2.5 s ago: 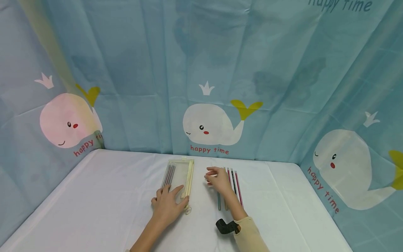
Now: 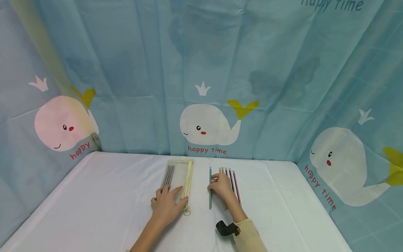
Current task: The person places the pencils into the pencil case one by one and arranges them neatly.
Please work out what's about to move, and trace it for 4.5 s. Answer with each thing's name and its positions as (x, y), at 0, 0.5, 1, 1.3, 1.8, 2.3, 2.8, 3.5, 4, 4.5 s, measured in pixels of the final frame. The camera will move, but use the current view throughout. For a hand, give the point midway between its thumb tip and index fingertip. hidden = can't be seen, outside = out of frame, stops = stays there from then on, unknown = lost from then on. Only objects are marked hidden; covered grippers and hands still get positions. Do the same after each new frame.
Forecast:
teal pencil: (210, 188) (211, 187) (209, 185) (209, 185) (207, 185) (205, 184) (202, 186) (199, 187) (194, 186) (191, 187)
right hand: (206, 183) (206, 182) (205, 182) (205, 181) (203, 181) (201, 179) (197, 182) (194, 181) (189, 182) (185, 181)

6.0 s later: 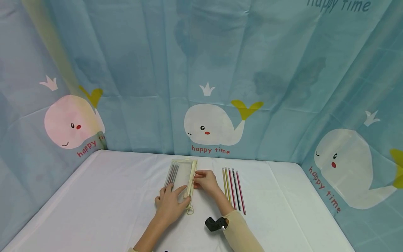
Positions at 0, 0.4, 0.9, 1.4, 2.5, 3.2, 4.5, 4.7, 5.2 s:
yellow pencil: (225, 188) (225, 188) (225, 188) (225, 188) (225, 188) (225, 188) (220, 189) stops
right hand: (189, 178) (188, 174) (187, 173) (186, 174) (208, 173) (217, 176) (213, 182) stops

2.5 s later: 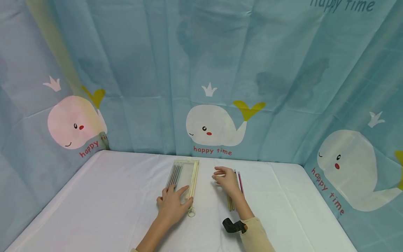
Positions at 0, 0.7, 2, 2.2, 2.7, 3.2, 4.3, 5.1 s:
yellow pencil: (227, 192) (227, 192) (222, 190) (221, 190) (219, 191) (218, 190) (212, 189) (204, 190)
right hand: (210, 174) (219, 176) (215, 183) (214, 183) (213, 185) (213, 183) (207, 181) (198, 182)

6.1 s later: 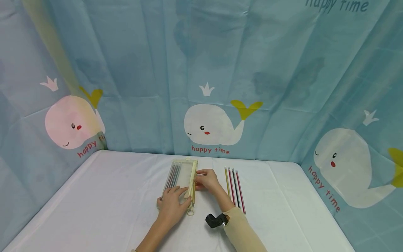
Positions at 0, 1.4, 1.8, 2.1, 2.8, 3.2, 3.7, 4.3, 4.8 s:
right hand: (190, 177) (201, 176) (210, 175) (217, 175) (221, 178) (219, 180) stops

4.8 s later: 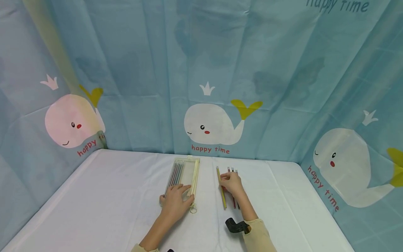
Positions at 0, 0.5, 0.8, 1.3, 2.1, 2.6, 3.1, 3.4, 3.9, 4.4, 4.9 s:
yellow pencil: (221, 188) (221, 186) (221, 185) (219, 184) (213, 184) (209, 186) (206, 188) (204, 188) (201, 187) (198, 186) (196, 186)
right hand: (217, 181) (217, 180) (216, 180) (214, 178) (209, 178) (205, 179) (201, 181) (200, 182) (196, 181) (194, 179) (192, 178)

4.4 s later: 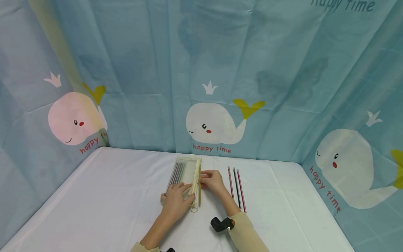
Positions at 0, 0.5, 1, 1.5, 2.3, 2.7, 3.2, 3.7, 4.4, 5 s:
right hand: (195, 178) (193, 177) (192, 177) (191, 175) (199, 175) (205, 176) (213, 174) (218, 174) (223, 175) (220, 182)

